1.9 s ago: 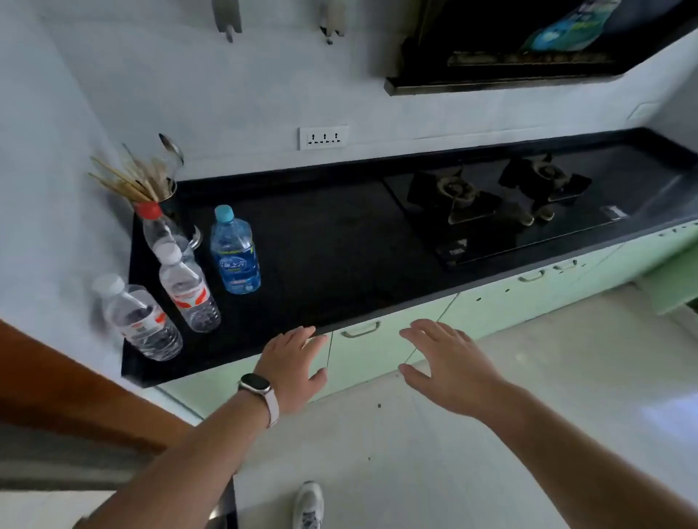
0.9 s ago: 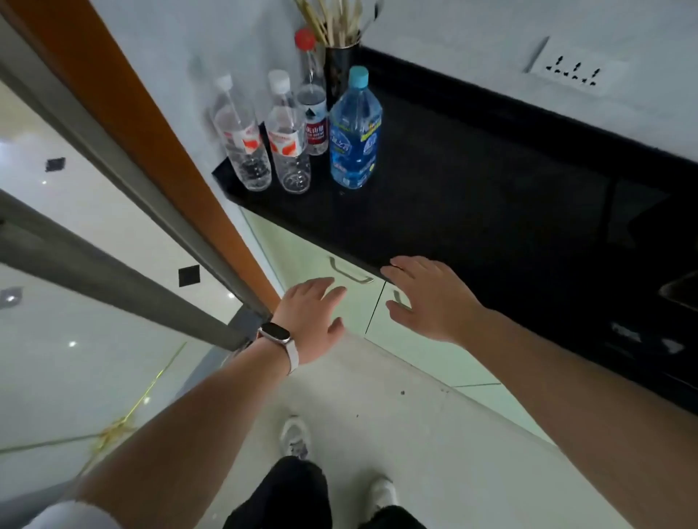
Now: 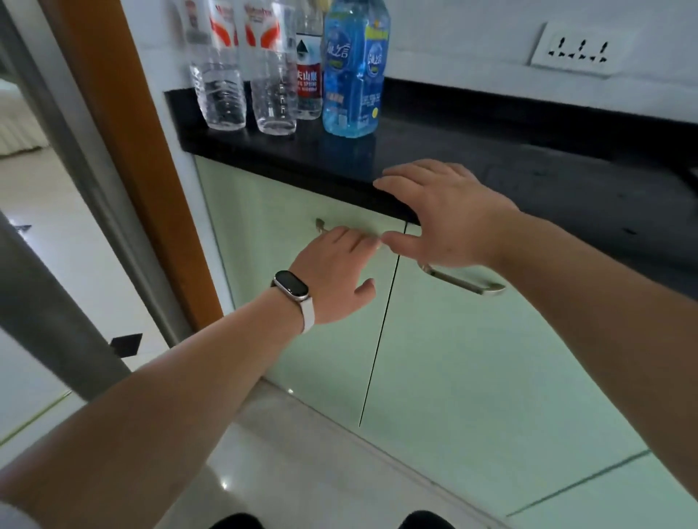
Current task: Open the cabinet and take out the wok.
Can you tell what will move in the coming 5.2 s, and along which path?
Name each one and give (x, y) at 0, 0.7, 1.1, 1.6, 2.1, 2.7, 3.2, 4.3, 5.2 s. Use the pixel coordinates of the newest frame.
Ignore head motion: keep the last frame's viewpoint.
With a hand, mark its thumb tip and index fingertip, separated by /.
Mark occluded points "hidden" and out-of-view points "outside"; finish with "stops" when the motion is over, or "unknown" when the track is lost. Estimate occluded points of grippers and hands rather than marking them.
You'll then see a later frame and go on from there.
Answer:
pale green cabinet door: (300, 289) (286, 325) (267, 356) (173, 361) (134, 356) (114, 352) (153, 280) stops
black wok with long handle: hidden hidden (359, 239) (359, 239) (359, 239) (359, 239) (359, 239) (366, 236) (340, 242)
left hand: (369, 281)/(370, 244) (361, 303)/(332, 228) (312, 311)/(280, 260) (95, 353)/(82, 315) outside (3, 345)/outside (258, 300)/(256, 269) (385, 263)/(383, 268) (326, 336)/(319, 330)
right hand: (383, 237)/(375, 176) (388, 226)/(382, 176) (392, 225)/(382, 177) (387, 230)/(380, 180) (387, 231)/(377, 178) (385, 233)/(376, 179) (389, 229)/(378, 181) (390, 220)/(383, 179) (389, 221)/(384, 180)

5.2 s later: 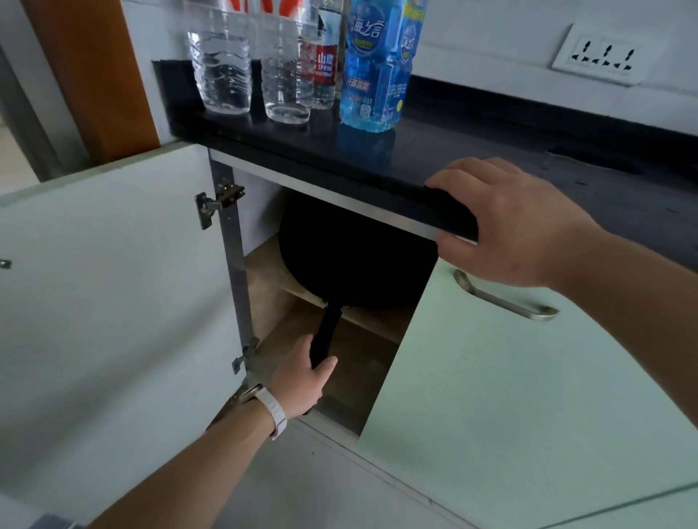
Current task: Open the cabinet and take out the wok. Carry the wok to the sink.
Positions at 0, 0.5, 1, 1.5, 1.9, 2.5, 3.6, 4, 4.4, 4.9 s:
black wok with long handle: (354, 249) (355, 247) (341, 246) (310, 280) (301, 319) (254, 321) hidden hidden hidden hidden
left hand: (336, 355)/(327, 348) (339, 353)/(333, 357) (334, 363)/(330, 355) (286, 418)/(280, 422) (254, 491)/(242, 490) outside unknown

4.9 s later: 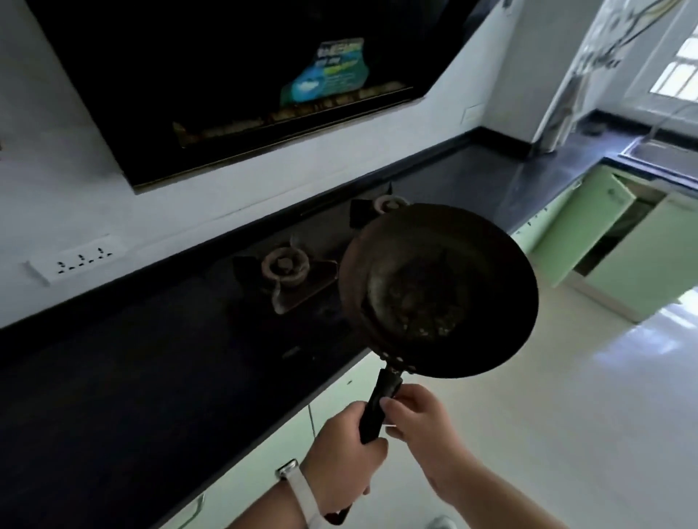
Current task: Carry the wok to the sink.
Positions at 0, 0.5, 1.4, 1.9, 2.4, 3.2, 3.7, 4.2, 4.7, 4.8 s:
black wok with long handle: (438, 290) (598, 267) outside outside outside outside outside outside outside outside
left hand: (378, 440)/(389, 425) (528, 374)/(532, 369) (662, 278)/(662, 278) (675, 207)/(676, 209) outside outside outside outside outside outside
right hand: (382, 405)/(381, 401) (528, 346)/(514, 343) (667, 264)/(657, 269) (683, 197)/(678, 204) outside outside outside outside outside outside

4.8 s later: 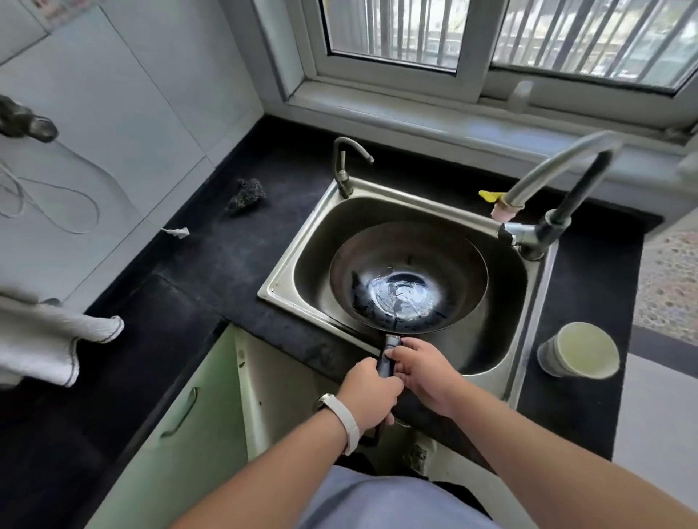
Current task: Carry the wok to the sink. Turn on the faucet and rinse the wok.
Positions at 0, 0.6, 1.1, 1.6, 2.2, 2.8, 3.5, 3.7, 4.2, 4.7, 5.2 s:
black wok with long handle: (408, 278) (429, 294) (434, 295) (441, 297) (435, 296) (441, 296) (442, 292) (439, 293) (436, 294) (429, 295) (428, 287)
metal faucet lever: (508, 235) (508, 235) (508, 235) (508, 235) (508, 235) (520, 227) stops
left hand: (394, 382)/(392, 383) (425, 379)/(424, 384) (463, 403)/(455, 394) (471, 428)/(501, 411) (440, 336)/(451, 330) (507, 238)/(501, 231) (506, 241)/(501, 238) (498, 235)/(503, 233) (429, 224)/(433, 222) (428, 364)/(431, 365) (468, 378)/(467, 387)
right hand: (385, 357)/(389, 352) (415, 360)/(408, 359) (439, 373)/(441, 358) (468, 411)/(483, 382) (475, 395)/(492, 405) (480, 393)/(493, 403) (484, 392)/(498, 398) (485, 397)/(493, 400) (480, 396)/(486, 406) (471, 393)/(481, 404) (470, 404)/(475, 413)

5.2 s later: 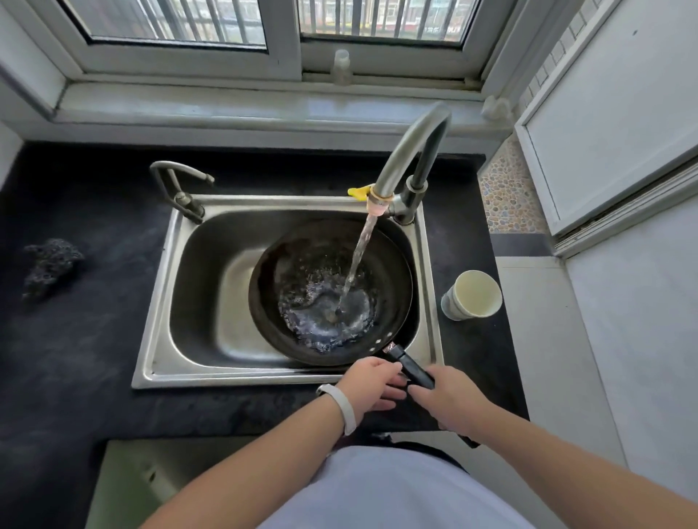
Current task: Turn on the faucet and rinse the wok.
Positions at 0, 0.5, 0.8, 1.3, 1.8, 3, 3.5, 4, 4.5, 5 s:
black wok with long handle: (330, 292) (303, 273) (297, 273) (290, 273) (290, 277) (327, 306) (303, 274) (306, 261) (314, 260) (292, 272)
left hand: (400, 364)/(401, 371) (395, 358)/(397, 356) (391, 360)/(392, 358) (383, 360)/(385, 359) (375, 357)/(374, 360) (396, 353)/(396, 372) (374, 351)/(372, 362) (375, 355)/(372, 363) (380, 353)/(379, 360) (385, 357)/(389, 359)
right hand: (411, 388)/(417, 392) (393, 381)/(406, 393) (388, 385)/(403, 396) (388, 395)/(391, 399) (394, 407)/(389, 402) (411, 400)/(410, 397) (374, 391)/(378, 400) (372, 389)/(381, 408) (385, 397)/(385, 400) (396, 394)/(403, 398)

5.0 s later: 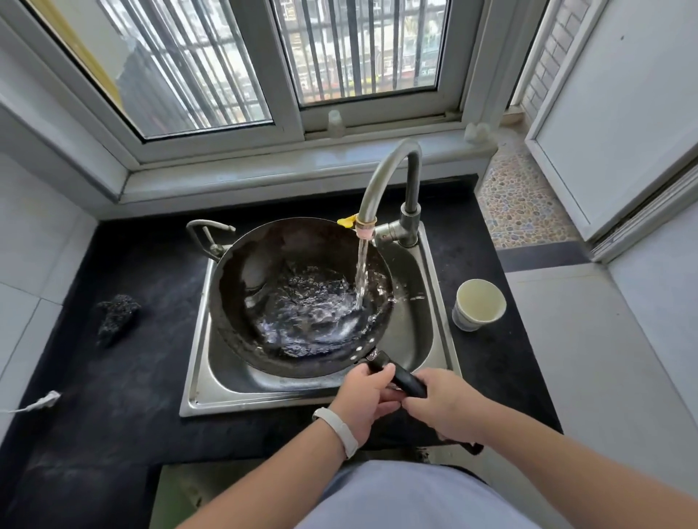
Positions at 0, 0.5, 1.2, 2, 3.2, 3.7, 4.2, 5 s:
black wok with long handle: (302, 297) (294, 282) (323, 270) (313, 255) (307, 319) (311, 337) (300, 309) (322, 326)
left hand: (394, 368)/(399, 370) (389, 357)/(391, 355) (409, 352)/(412, 341) (398, 338)/(401, 328) (392, 374)/(389, 372) (385, 383)/(375, 392) (377, 373)/(378, 376) (383, 361)/(372, 364)
right hand: (406, 401)/(413, 404) (399, 387)/(413, 388) (414, 378)/(428, 377) (402, 361)/(415, 355) (392, 397)/(407, 398) (385, 421)/(380, 426) (376, 413)/(373, 411) (369, 392)/(372, 405)

